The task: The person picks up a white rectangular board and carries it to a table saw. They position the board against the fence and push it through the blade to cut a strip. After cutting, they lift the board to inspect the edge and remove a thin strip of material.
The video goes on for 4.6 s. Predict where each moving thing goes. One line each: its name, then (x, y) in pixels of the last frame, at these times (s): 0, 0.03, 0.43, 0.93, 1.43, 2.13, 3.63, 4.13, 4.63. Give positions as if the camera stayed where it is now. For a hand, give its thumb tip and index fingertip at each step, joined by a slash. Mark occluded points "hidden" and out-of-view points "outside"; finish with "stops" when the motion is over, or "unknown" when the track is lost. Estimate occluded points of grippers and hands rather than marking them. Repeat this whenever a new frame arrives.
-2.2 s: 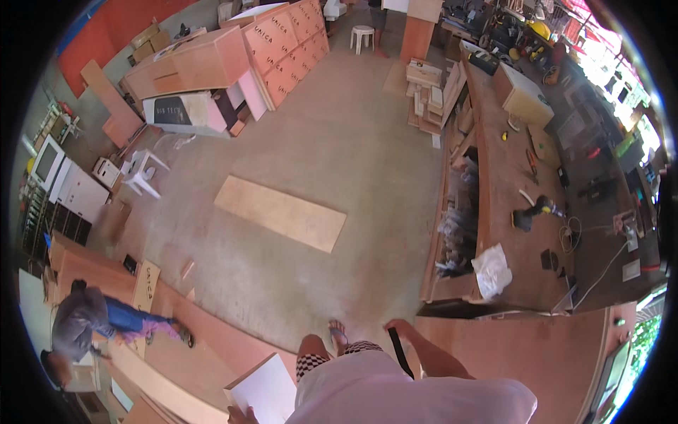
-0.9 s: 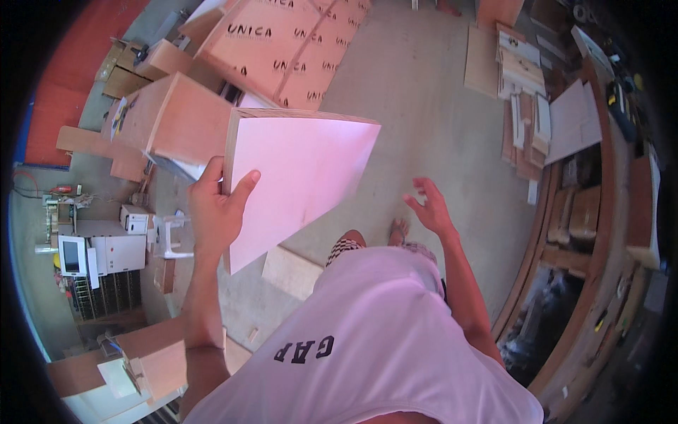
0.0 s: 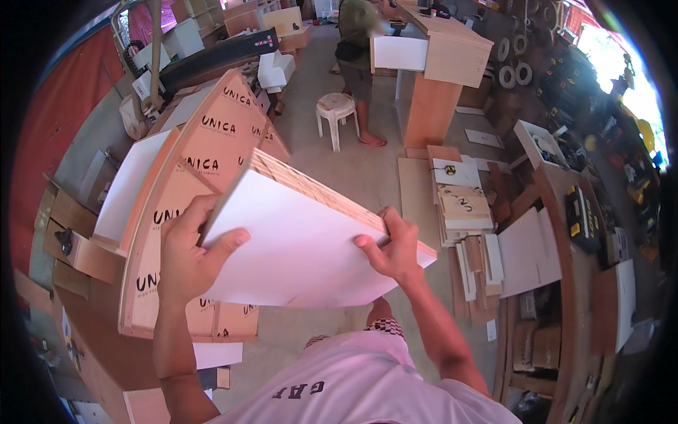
white laminated plywood panel with scuff mark: (307, 242) (312, 223) (365, 66) (382, 97) (363, 71) (358, 66) (373, 66) stops
left hand: (248, 233)/(228, 203) (248, 211)/(225, 182) (305, 151)/(314, 152) (360, 120)/(375, 124) (354, 92)/(373, 94) (348, 85)/(364, 90) (364, 85)/(380, 93) stops
right hand: (345, 244)/(377, 231) (350, 227)/(382, 217) (418, 63)/(432, 83) (393, 71)/(401, 65) (355, 44)/(363, 45) (346, 74)/(348, 61) (360, 73)/(362, 67) (363, 72)/(365, 66) (367, 73)/(369, 66)

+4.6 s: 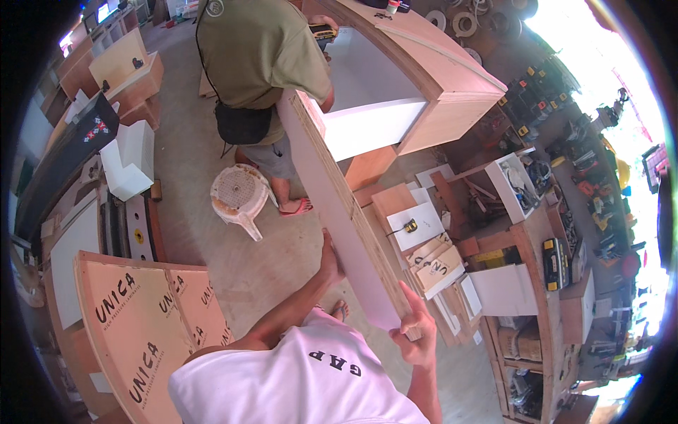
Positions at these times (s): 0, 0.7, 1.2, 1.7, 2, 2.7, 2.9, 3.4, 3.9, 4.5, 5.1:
white laminated plywood panel with scuff mark: (341, 210) (341, 205) (335, 195) (397, 182) (458, 182) (459, 96) (451, 83) (454, 78) (451, 66) (450, 72) (450, 72)
left hand: (321, 229)/(352, 232) (326, 223)/(355, 226) (325, 223)/(351, 225) (360, 237)/(379, 230) (426, 210)/(420, 193) (440, 101)/(434, 97) (432, 96)/(426, 94) (436, 95)/(419, 80) (431, 65)/(411, 60) (402, 12)/(414, 34) (418, 11)/(409, 32)
right hand: (392, 330)/(401, 329) (395, 327)/(406, 324) (395, 325)/(408, 323) (461, 348)/(482, 317) (498, 313)/(497, 285) (509, 164)/(494, 144) (498, 146)/(486, 129) (504, 128)/(491, 115) (506, 99)/(484, 95) (489, 144)/(472, 144) (453, 227)/(447, 230)

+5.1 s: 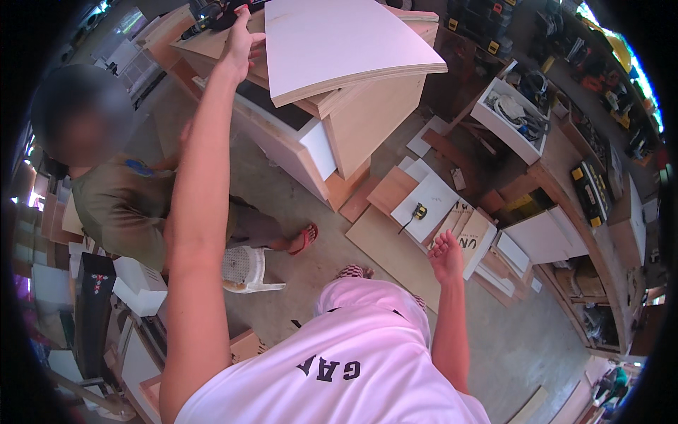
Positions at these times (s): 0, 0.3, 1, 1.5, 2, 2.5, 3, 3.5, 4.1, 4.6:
white laminated plywood panel with scuff mark: (341, 45) (341, 45) (352, 39) (357, 40) (358, 40) (361, 59) (335, 26) (330, 24) hidden hidden
left hand: (244, 10)/(267, 34) (239, 15)/(271, 30) (306, 47)/(285, 45) (308, 47)/(286, 46) (297, 48)/(275, 47) (310, 91)/(303, 60) (292, 75)/(280, 58) (360, 296)/(353, 288) (503, 299)/(496, 298) (555, 364)/(554, 360)
right hand: (449, 229)/(443, 235) (442, 227)/(438, 232) (448, 228)/(445, 234) (428, 218)/(427, 223) (416, 227)/(415, 230) (428, 268)/(426, 271) (448, 339)/(445, 340) (442, 387)/(442, 388) outside outside

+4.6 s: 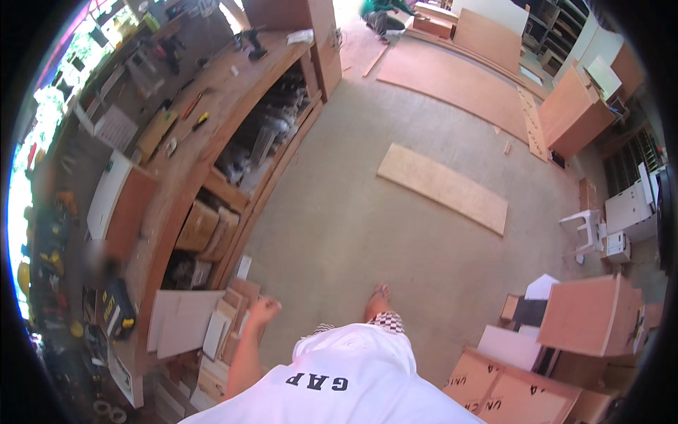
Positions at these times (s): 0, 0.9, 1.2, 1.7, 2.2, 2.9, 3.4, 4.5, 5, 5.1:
left hand: (277, 304)/(275, 303) (341, 106)/(339, 110) (347, 89)/(346, 92) (359, 92)/(358, 98) (355, 27)/(353, 30) (358, 32)/(358, 34) (315, 4)/(313, 7) outside outside outside
right hand: (401, 368)/(398, 373) (434, 179)/(433, 186) (436, 137)/(435, 142) (439, 58)/(439, 60) (418, 54)/(419, 57) (377, 10)/(379, 11) (365, 10)/(365, 12) (326, 0)/(327, 1) stops

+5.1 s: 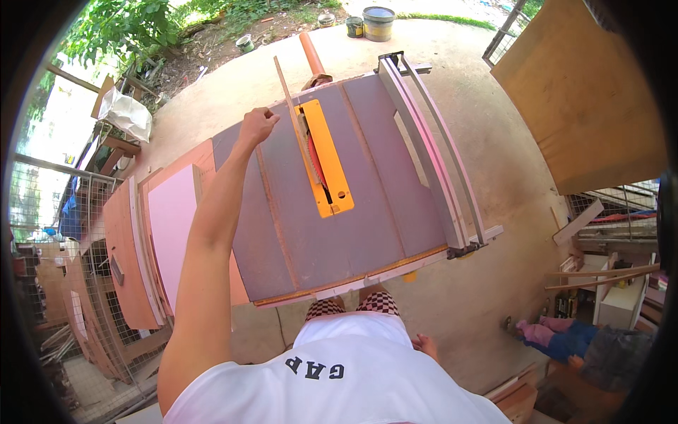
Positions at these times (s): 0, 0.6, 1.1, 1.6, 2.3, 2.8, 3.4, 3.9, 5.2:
white rectangular board: (173, 223) (173, 223) (173, 223) (173, 223) (196, 254) (196, 255) (177, 308) (173, 314) (181, 312)
thin wood strip: (297, 120) (267, 115) (171, 205) (136, 280) (143, 267) stops
left hand: (278, 118)/(272, 116) (264, 102)/(263, 107) (178, 224)/(177, 227) (145, 271)/(144, 274) (188, 314)/(193, 315) (200, 320)/(194, 322) (152, 353)/(168, 349) (145, 362)/(157, 351) (175, 386)/(160, 371)
right hand: (420, 335)/(417, 336) (432, 339)/(433, 341) (419, 321)/(422, 321) (390, 326)/(392, 326) (251, 316)/(257, 305) (234, 301)/(250, 296) (209, 337)/(221, 343) (210, 333)/(217, 341) (196, 307)/(208, 313)

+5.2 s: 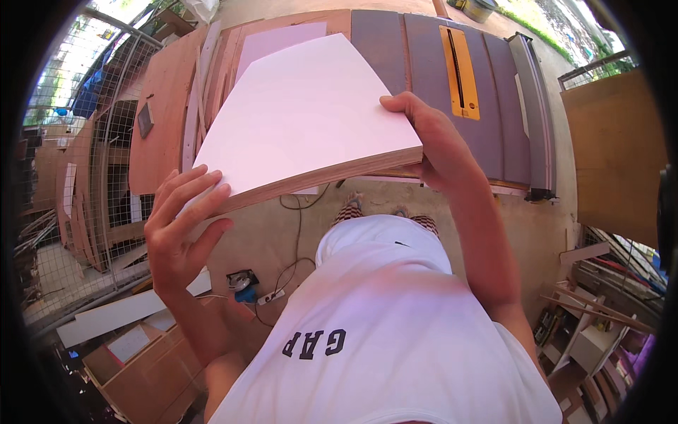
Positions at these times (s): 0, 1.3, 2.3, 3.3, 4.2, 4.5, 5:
white rectangular board: (307, 117) (325, 130) (463, 189) (472, 202) stops
left hand: (235, 229)/(224, 194) (281, 158)/(270, 155) (456, 221)/(440, 215) (458, 225)/(429, 213) (440, 222)/(434, 222) (402, 204)/(403, 206) (371, 165)/(377, 157)
right hand: (388, 96)/(381, 117) (381, 192)/(383, 188) (502, 246)/(493, 252) (494, 191)/(499, 177) (487, 148)/(504, 127) stops

